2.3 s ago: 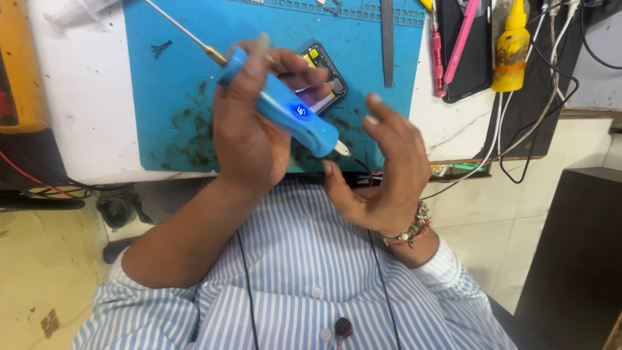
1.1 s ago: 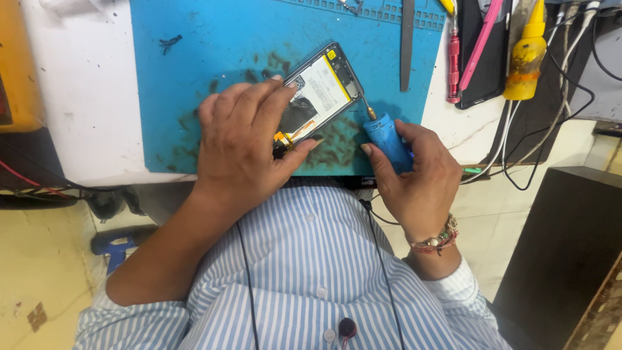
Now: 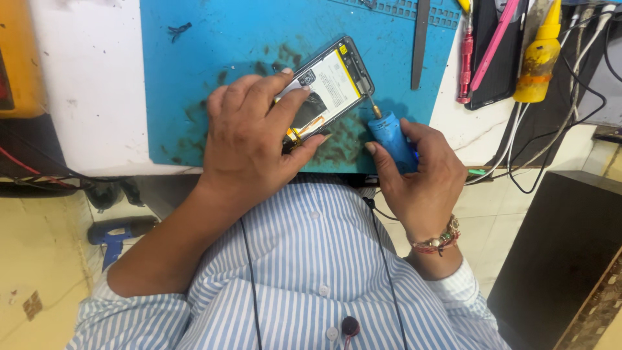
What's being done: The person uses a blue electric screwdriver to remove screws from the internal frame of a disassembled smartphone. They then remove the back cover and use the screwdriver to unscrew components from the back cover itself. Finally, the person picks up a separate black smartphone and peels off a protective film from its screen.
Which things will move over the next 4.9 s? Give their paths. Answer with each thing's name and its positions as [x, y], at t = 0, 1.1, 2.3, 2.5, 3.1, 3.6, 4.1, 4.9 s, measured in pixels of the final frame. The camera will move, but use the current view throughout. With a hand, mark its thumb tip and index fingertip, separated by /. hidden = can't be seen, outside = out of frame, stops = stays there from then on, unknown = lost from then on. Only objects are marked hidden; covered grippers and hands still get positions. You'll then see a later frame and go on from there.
blue electric screwdriver: [391, 139] [386, 137] [373, 207] [371, 211] [371, 210] [422, 146] [398, 130] [394, 132]
left hand: [317, 142]/[300, 90] [317, 141]/[299, 88] [286, 200]/[284, 181] [284, 205]/[268, 196] [270, 206]/[225, 199] [214, 102]/[179, 45] [305, 148]/[280, 86] [305, 151]/[280, 90]
right hand: [371, 144]/[405, 125] [368, 143]/[399, 124] [373, 235]/[376, 191] [374, 242]/[374, 197] [376, 240]/[378, 196] [405, 161]/[430, 133] [381, 140]/[412, 115] [377, 145]/[406, 118]

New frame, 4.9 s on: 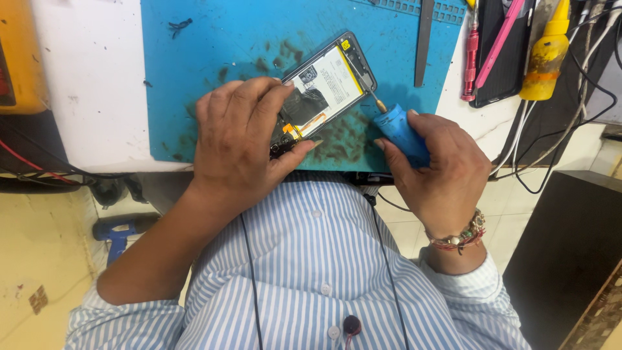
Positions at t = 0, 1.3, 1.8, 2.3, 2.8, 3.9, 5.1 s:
blue electric screwdriver: [399, 131] [385, 136] [389, 137] [384, 139] [381, 139] [383, 142] [377, 146]
right hand: [382, 143]/[413, 117] [369, 143]/[402, 121] [372, 145]/[403, 124] [371, 148]/[401, 125] [365, 147]/[397, 127] [371, 151]/[398, 128] [364, 155]/[393, 130]

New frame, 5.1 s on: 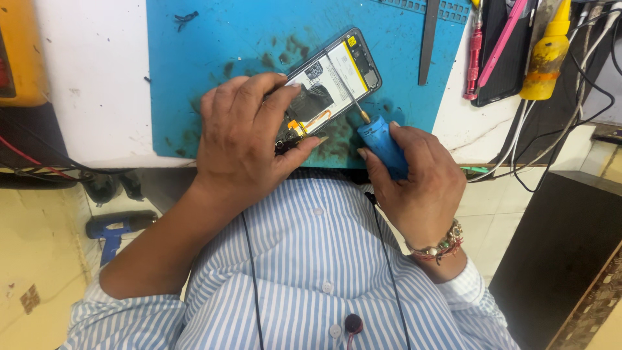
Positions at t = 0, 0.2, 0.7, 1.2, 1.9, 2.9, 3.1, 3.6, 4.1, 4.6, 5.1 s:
blue electric screwdriver: [380, 143] [379, 143] [375, 140] [374, 141] [366, 143] [359, 204] [356, 207] [352, 215] [354, 219] [411, 157] [395, 125]
opened smartphone with exposed battery: [319, 91] [318, 92] [317, 90] [317, 89] [318, 88] [313, 93] [313, 93] [313, 93] [313, 93] [313, 93] [335, 88]
left hand: [314, 144]/[291, 87] [313, 142]/[292, 90] [312, 140]/[294, 89] [313, 140]/[295, 89] [313, 139]/[296, 88] [275, 202]/[276, 191] [266, 206]/[249, 196] [250, 222]/[203, 216] [240, 242]/[198, 227] [209, 177]/[215, 160] [304, 174]/[290, 127]
right hand: [366, 153]/[396, 127] [365, 154]/[394, 129] [362, 150]/[391, 126] [359, 150]/[389, 126] [353, 154]/[380, 128] [359, 230]/[363, 190] [358, 234]/[362, 192] [360, 233]/[357, 200] [360, 227]/[361, 206] [400, 172]/[423, 137] [412, 118]/[388, 104]

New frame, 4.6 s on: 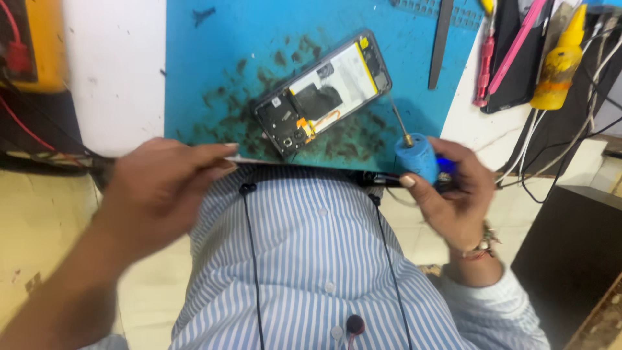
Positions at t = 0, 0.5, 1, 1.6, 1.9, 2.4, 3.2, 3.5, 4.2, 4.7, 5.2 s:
blue electric screwdriver: [418, 160] [403, 128] [399, 163] [387, 177] [385, 177] [385, 178] [388, 184] [390, 186] [391, 192] stops
opened smartphone with exposed battery: [322, 94] [346, 89] [357, 86] stops
left hand: [218, 173]/[224, 156] [311, 173]/[299, 126] [351, 179]/[354, 147] [339, 166]/[336, 116] [338, 164]/[336, 116] [335, 165]/[334, 117] [333, 167]/[339, 125] [333, 169]/[340, 125] [334, 162]/[346, 131] [330, 162]/[350, 137] [325, 159]/[350, 137]
right hand: [407, 175]/[431, 141] [421, 122]/[397, 107] [386, 178]/[415, 148] [376, 191]/[403, 164] [373, 189]/[398, 164] [373, 190]/[398, 166] [378, 195]/[402, 173] [378, 196]/[402, 176] [379, 203]/[405, 181] [383, 208]/[408, 187] [379, 209]/[404, 185]

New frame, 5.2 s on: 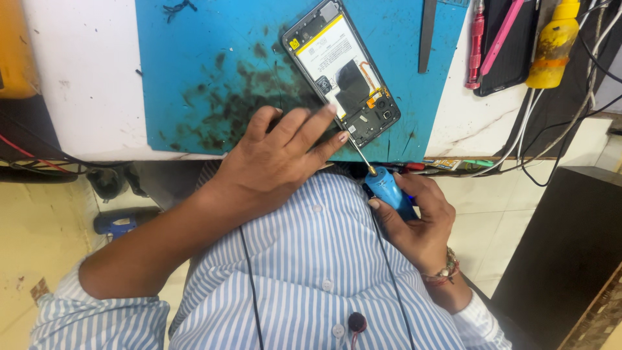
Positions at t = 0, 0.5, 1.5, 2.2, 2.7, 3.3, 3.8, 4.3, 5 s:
blue electric screwdriver: [386, 189] [392, 192] [399, 199] [401, 200] [403, 201] [408, 197] [411, 192] [426, 186] [433, 187]
left hand: [314, 153]/[339, 129] [314, 152]/[340, 130] [320, 164]/[332, 119] [320, 164]/[332, 119] [320, 164]/[331, 121] [320, 164]/[332, 120] [322, 163]/[332, 120] stops
right hand: [374, 202]/[398, 176] [380, 202]/[404, 180] [390, 208]/[412, 187] [392, 208]/[414, 190] [396, 209]/[416, 192] [398, 206]/[420, 187] [398, 200]/[425, 183] [411, 190]/[439, 175] [419, 193]/[448, 176]

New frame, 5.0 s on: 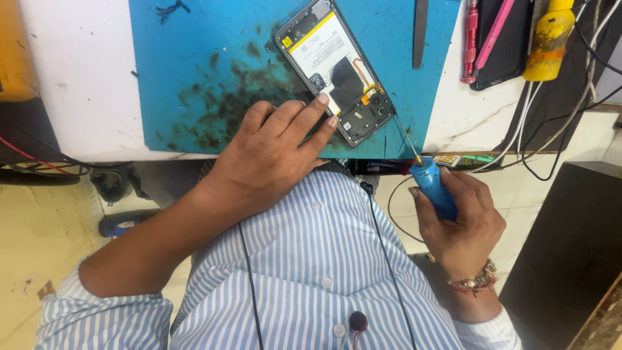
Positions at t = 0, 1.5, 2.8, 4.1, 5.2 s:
blue electric screwdriver: [430, 183] [419, 187] [378, 229] [404, 152] [339, 133]
opened smartphone with exposed battery: [334, 70] [349, 83] [315, 106] [308, 105] [305, 92]
left hand: [318, 156]/[328, 119] [343, 142]/[380, 51] [295, 213]/[300, 199] [330, 141]/[310, 90] [363, 152]/[359, 85]
right hand: [416, 190]/[444, 172] [405, 194]/[427, 177] [387, 254]/[378, 211] [389, 164]/[415, 136] [490, 7]/outside

